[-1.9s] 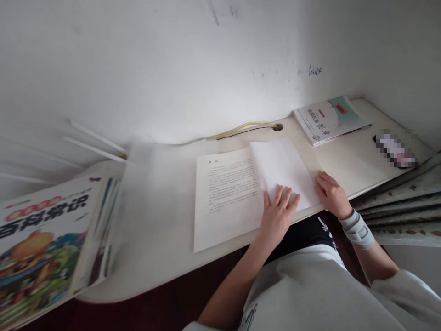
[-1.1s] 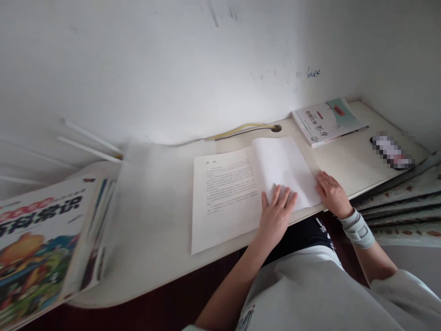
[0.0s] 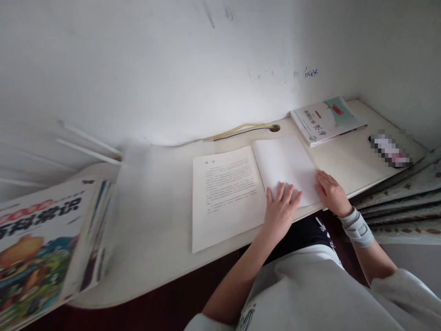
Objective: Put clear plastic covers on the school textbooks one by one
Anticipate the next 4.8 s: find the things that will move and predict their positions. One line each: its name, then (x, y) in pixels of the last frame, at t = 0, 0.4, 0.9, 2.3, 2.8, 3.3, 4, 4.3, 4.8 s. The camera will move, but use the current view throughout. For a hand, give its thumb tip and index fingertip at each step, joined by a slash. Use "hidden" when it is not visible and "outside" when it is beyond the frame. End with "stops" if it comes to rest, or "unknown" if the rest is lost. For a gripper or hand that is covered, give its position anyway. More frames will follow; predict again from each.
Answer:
pink world history textbook: (255, 191) (257, 191) (260, 188) (280, 177) (286, 181) (289, 179) (284, 181) stops
clear plastic book cover: (274, 184) (275, 184) (274, 184) (259, 177) (252, 191) (256, 189) stops
left hand: (291, 205)/(302, 194) (294, 205)/(305, 195) (290, 208)/(288, 184) (244, 158)/(243, 171) (180, 215)/(173, 202) (267, 205)/(256, 192) (260, 204)/(257, 192) (267, 205)/(257, 191) (305, 213)/(303, 197)

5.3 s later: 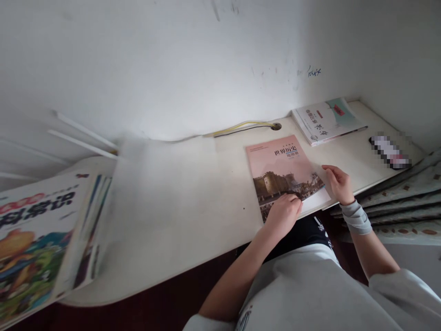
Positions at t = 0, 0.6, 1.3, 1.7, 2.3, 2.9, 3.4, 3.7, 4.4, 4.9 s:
pink world history textbook: (284, 177) (281, 182) (275, 181) (274, 182) (272, 183) (268, 185) (270, 182) stops
clear plastic book cover: (256, 185) (253, 188) (255, 188) (254, 188) (252, 190) (249, 191) (253, 188) (254, 188) stops
left hand: (301, 204)/(300, 209) (244, 215)/(234, 201) (223, 226)/(211, 213) (215, 226)/(213, 214) (225, 223)/(221, 214) (220, 227)/(221, 217) (217, 211)/(223, 197) (212, 180)/(219, 174) (209, 164)/(213, 159) (213, 173)/(218, 166)
right hand: (328, 170)/(322, 168) (268, 212)/(265, 179) (231, 241)/(230, 210) (228, 241)/(228, 207) (233, 248)/(231, 217) (230, 225)/(226, 200) (243, 167)/(245, 149) (245, 168)/(244, 150) (250, 169)/(243, 156) (247, 164)/(244, 153)

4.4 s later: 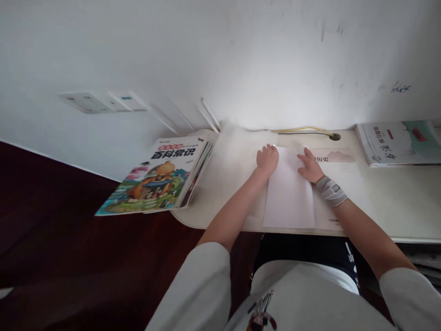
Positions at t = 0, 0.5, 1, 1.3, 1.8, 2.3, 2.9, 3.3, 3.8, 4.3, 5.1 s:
left hand: (271, 154)/(274, 150) (271, 163)/(275, 157) (271, 165)/(275, 160) (271, 165)/(275, 161) (269, 171)/(275, 163) (264, 189)/(271, 178) (264, 218)/(267, 203) (261, 228)/(268, 214) (261, 228)/(265, 210) (260, 228)/(262, 210) (291, 229)/(297, 217)
right hand: (299, 169)/(296, 155) (299, 164)/(298, 153) outside unknown

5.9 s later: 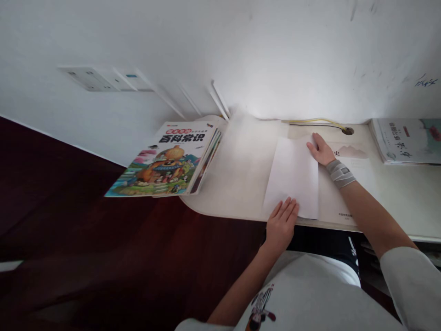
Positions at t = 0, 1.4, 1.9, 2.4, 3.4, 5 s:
pink world history textbook: (318, 179) (314, 180) (311, 179) (311, 179) (310, 179) (348, 173)
clear plastic book cover: (300, 178) (298, 179) (298, 178) (298, 178) (297, 178) (344, 169)
left hand: (290, 216)/(302, 205) (289, 217)/(301, 206) (294, 216)/(306, 206) (289, 217)/(301, 206) (289, 216)/(301, 206) (366, 174)/(360, 143)
right hand: (307, 144)/(311, 134) (301, 154)/(304, 140) (299, 159)/(300, 142) (298, 160)/(299, 143) (299, 156)/(303, 142) (399, 192)/(358, 165)

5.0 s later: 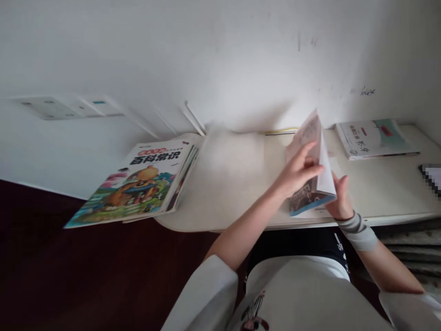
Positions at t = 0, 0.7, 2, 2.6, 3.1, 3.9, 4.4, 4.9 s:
pink world history textbook: (311, 170) (319, 184) (312, 201) (306, 192) (307, 187) (307, 189) (308, 190) (303, 192)
clear plastic book cover: (308, 167) (319, 183) (311, 198) (304, 190) (307, 186) (307, 187) (306, 187) (303, 191)
left hand: (322, 168)/(317, 143) (295, 167)/(295, 157) (286, 160)/(284, 163) (271, 161)/(271, 154) (302, 189)/(297, 175) (265, 184)/(261, 175) (270, 159)/(268, 161) (269, 159)/(269, 159)
right hand: (351, 179)/(323, 162) (353, 188)/(349, 180) (355, 180)/(358, 184) (338, 158)/(336, 156) (309, 188)/(309, 176) (343, 185)/(346, 178) (334, 156)/(337, 158) (333, 158)/(333, 158)

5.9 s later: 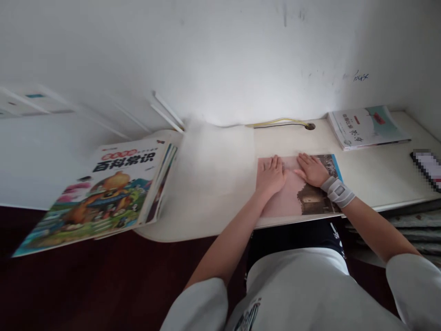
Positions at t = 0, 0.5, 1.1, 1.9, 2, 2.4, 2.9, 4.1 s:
left hand: (286, 169)/(279, 159) (259, 158)/(258, 155) (263, 152)/(262, 145) (257, 153)/(256, 154) (257, 153)/(255, 155) (265, 155)/(260, 159) (282, 158)/(283, 161) (292, 157)/(291, 163)
right hand: (294, 171)/(296, 159) (303, 169)/(304, 158) (294, 160)/(294, 146) (331, 146)/(332, 149) (333, 147)/(335, 153) (324, 147)/(333, 157) (308, 157)/(309, 158) (299, 156)/(301, 161)

